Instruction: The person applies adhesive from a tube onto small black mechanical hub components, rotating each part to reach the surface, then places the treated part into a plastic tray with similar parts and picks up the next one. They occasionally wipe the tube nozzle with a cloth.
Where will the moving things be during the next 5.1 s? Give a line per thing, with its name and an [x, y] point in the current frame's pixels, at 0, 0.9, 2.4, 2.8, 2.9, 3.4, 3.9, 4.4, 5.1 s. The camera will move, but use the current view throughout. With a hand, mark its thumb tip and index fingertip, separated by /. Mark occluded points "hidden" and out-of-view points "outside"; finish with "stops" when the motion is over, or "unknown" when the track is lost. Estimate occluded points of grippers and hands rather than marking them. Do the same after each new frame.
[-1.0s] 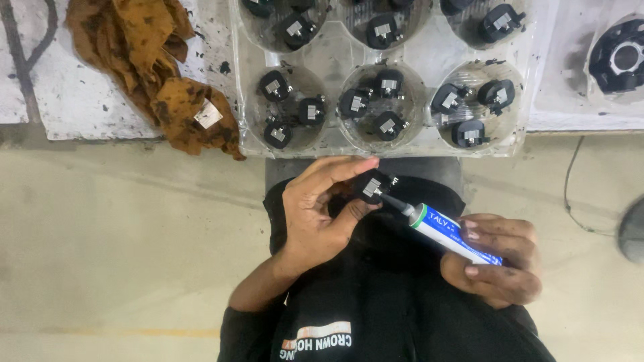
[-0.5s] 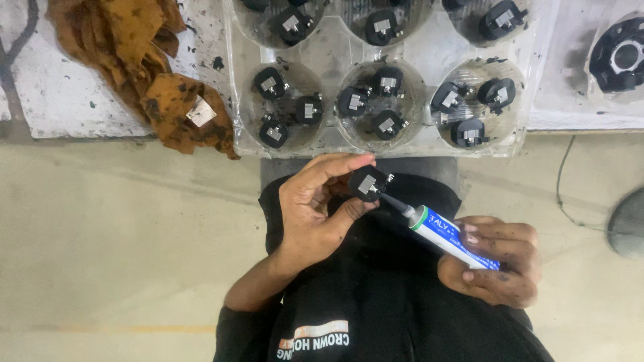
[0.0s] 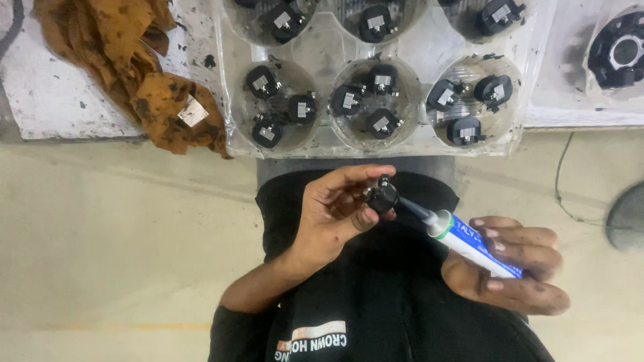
blue and white adhesive tube: [467, 242] [494, 251] [514, 162] [516, 158] [516, 160] [505, 187] [462, 214] [465, 239] [458, 237]
small black component with label: [381, 196] [373, 184] hidden hidden hidden hidden hidden hidden hidden
small black component with label: hidden hidden hidden hidden hidden outside [366, 162] [380, 191] [383, 189]
left hand: [378, 216]/[383, 174] [375, 205]/[369, 161] unknown
right hand: [472, 253]/[506, 274] [521, 270]/[535, 280] [518, 168]/[550, 188] [520, 166]/[550, 185] [519, 169]/[549, 188] [514, 190]/[548, 211] [463, 225]/[508, 240] [473, 245]/[505, 269] [473, 253]/[494, 269]

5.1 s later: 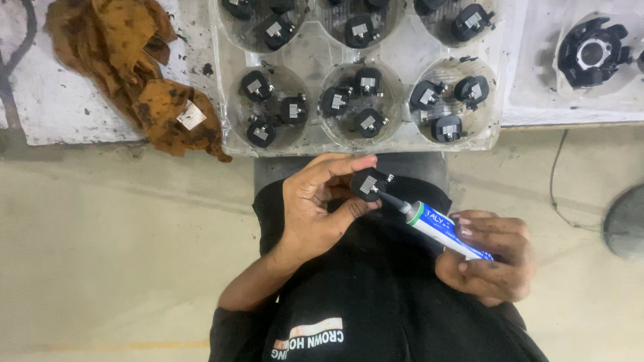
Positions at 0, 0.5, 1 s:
small black component with label: [368, 184] [372, 183] [385, 196]
left hand: [373, 201]/[372, 160] [380, 202]/[377, 160] [379, 212]/[389, 175]
right hand: [456, 243]/[476, 259] [450, 238]/[472, 255] [461, 227]/[487, 253]

